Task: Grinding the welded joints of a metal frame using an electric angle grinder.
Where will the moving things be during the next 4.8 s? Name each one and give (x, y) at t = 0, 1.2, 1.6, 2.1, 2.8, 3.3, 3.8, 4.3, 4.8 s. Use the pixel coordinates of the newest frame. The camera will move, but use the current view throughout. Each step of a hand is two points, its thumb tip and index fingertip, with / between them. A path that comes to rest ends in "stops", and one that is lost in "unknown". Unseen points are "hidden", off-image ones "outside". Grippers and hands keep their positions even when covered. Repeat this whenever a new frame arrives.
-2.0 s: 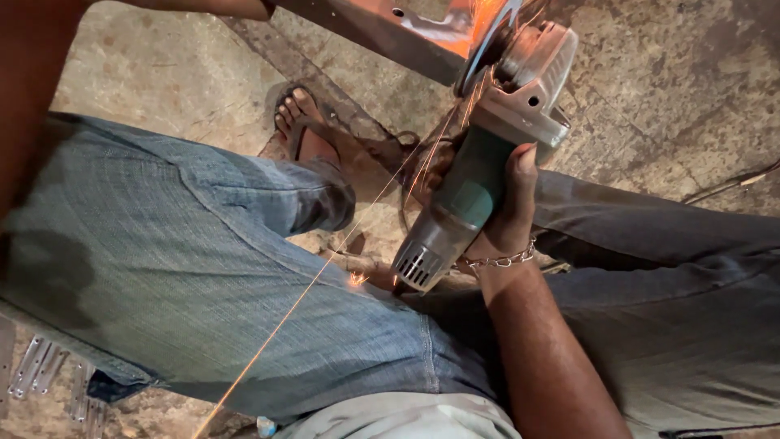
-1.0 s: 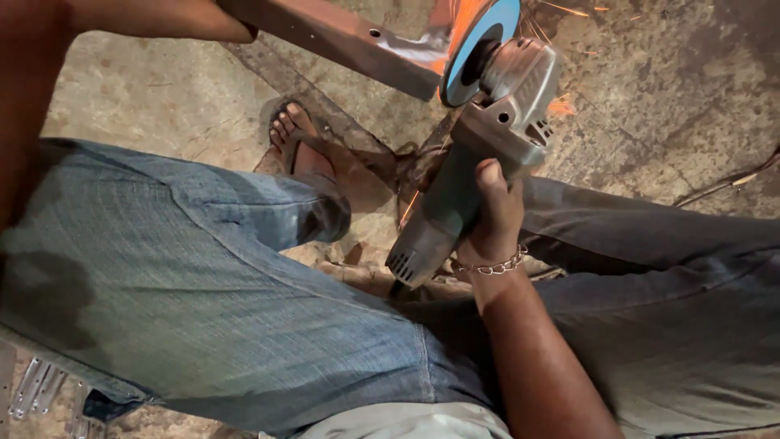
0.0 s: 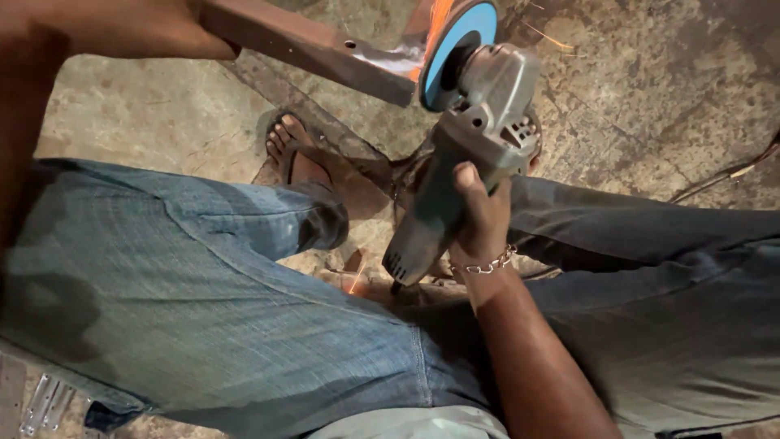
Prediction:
teal angle grinder with blue disc: (461, 165) (455, 173) (458, 174) (459, 175) (458, 175) (470, 165) (498, 187) (481, 201) (486, 198)
rusty welded metal frame: (299, 44) (287, 53) (292, 54) (291, 54) (291, 52) (281, 42) outside outside outside
left hand: (224, 59)/(220, 43) (232, 65)/(203, 43) (236, 67)/(209, 43) (231, 63)/(204, 51) (233, 63)/(205, 51) (213, 56)/(192, 28) outside outside outside
right hand: (462, 173)/(457, 156) (444, 184)/(451, 149) (445, 182)/(444, 151) (448, 183)/(450, 150) (450, 185)/(448, 153) (475, 172)/(469, 153) (511, 190)/(486, 163) (495, 208)/(481, 171) (500, 210)/(484, 172)

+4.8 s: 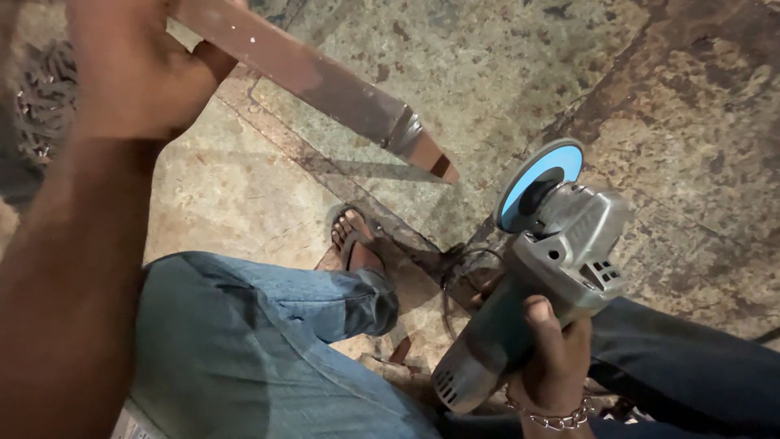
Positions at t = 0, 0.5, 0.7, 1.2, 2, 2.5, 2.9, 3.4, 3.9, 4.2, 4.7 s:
teal angle grinder with blue disc: (526, 290) (497, 280) (472, 270) (448, 255) (435, 266) (426, 263) (431, 255) (436, 256) (433, 250) (433, 251) (432, 244)
rusty welded metal frame: (280, 63) (280, 59) (275, 43) (237, 16) outside outside (232, 5) (230, 5) (231, 8) (232, 2) (238, 5)
left hand: (226, 50)/(213, 13) (239, 33)/outside (241, 14)/outside (245, 24)/outside (243, 3)/outside (253, 6)/outside (252, 1)/outside (246, 9)/outside (238, 13)/outside stops
right hand: (536, 304)/(528, 264) (504, 292)/(490, 264) (485, 280)/(464, 254) (473, 253)/(435, 242) (443, 273)/(418, 255) (440, 263)/(413, 254) (445, 253)/(424, 239) (448, 263)/(427, 243) (452, 251)/(420, 235) (447, 255)/(421, 234) (447, 238)/(420, 226)

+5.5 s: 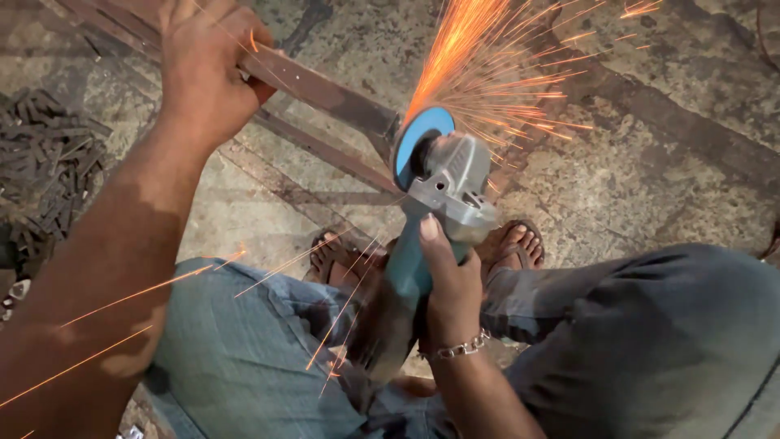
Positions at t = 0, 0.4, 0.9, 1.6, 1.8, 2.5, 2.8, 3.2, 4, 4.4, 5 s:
right hand: (431, 226)/(418, 222) (420, 230)/(422, 222) (424, 237)/(413, 236) (420, 239)/(414, 232) (423, 237)/(416, 233) (421, 232)/(411, 228) (416, 228)/(410, 222) (421, 226)/(414, 218) (423, 224)/(410, 218) (415, 222)/(410, 215) (421, 227)/(414, 219)

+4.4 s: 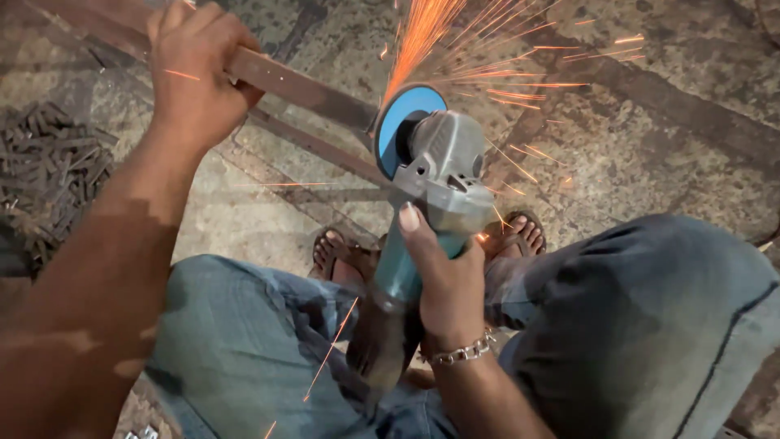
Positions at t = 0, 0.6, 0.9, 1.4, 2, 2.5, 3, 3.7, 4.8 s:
teal angle grinder with blue disc: (419, 226) (419, 233) (425, 232) (428, 234) (423, 234) (422, 229) (427, 239) (426, 235) (430, 225)
right hand: (408, 217)/(405, 211) (415, 223)/(409, 215) (413, 220)/(411, 215) (406, 231)/(409, 220) (417, 223)/(411, 218) (421, 227)/(408, 225) (422, 224)/(414, 225) (422, 220)/(413, 220) (427, 209)/(413, 218)

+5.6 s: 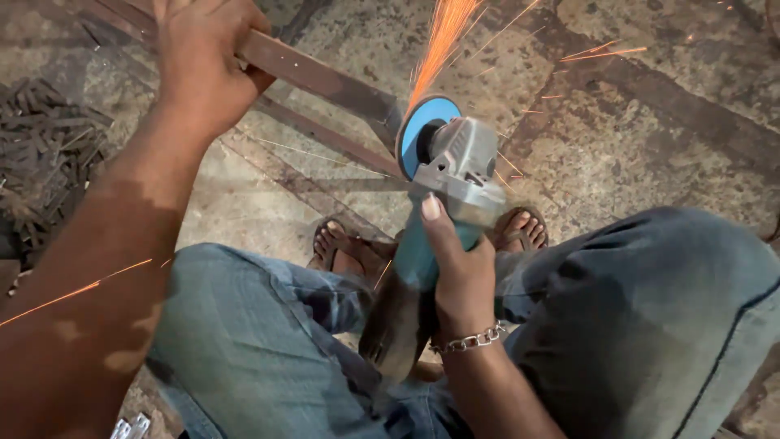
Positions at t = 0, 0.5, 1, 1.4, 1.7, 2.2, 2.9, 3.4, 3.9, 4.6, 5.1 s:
teal angle grinder with blue disc: (434, 222) (433, 219) (422, 216) (429, 220) (443, 214) (443, 209) (432, 214) (427, 209) (417, 212) stops
rusty welded metal frame: (261, 56) (264, 48) (267, 44) (252, 51) (254, 79) (264, 70) (278, 57) (264, 48) (265, 47) (260, 49) (256, 50)
left hand: (270, 65)/(255, 47) (268, 66)/(262, 48) (272, 61)/(263, 38) (244, 63)/(236, 40) (238, 85)/(227, 61) unknown
right hand: (432, 207)/(419, 210) (432, 211)/(417, 215) (417, 214)/(403, 214) (436, 204)/(417, 211) (449, 206)/(440, 203) (441, 201)/(434, 204) (436, 210)/(424, 199) (427, 207)/(418, 198) (420, 204)/(406, 203) stops

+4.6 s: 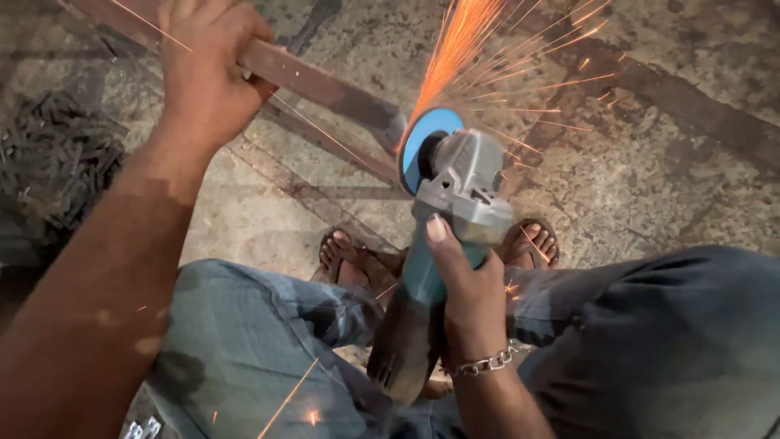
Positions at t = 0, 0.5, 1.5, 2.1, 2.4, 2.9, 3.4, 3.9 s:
right hand: (436, 229)/(427, 226) (439, 233)/(427, 228) (447, 223)/(433, 220) (438, 230)/(439, 223) (434, 239)/(439, 225) (439, 233)/(434, 220) (449, 225)/(431, 219) (445, 227)/(444, 223)

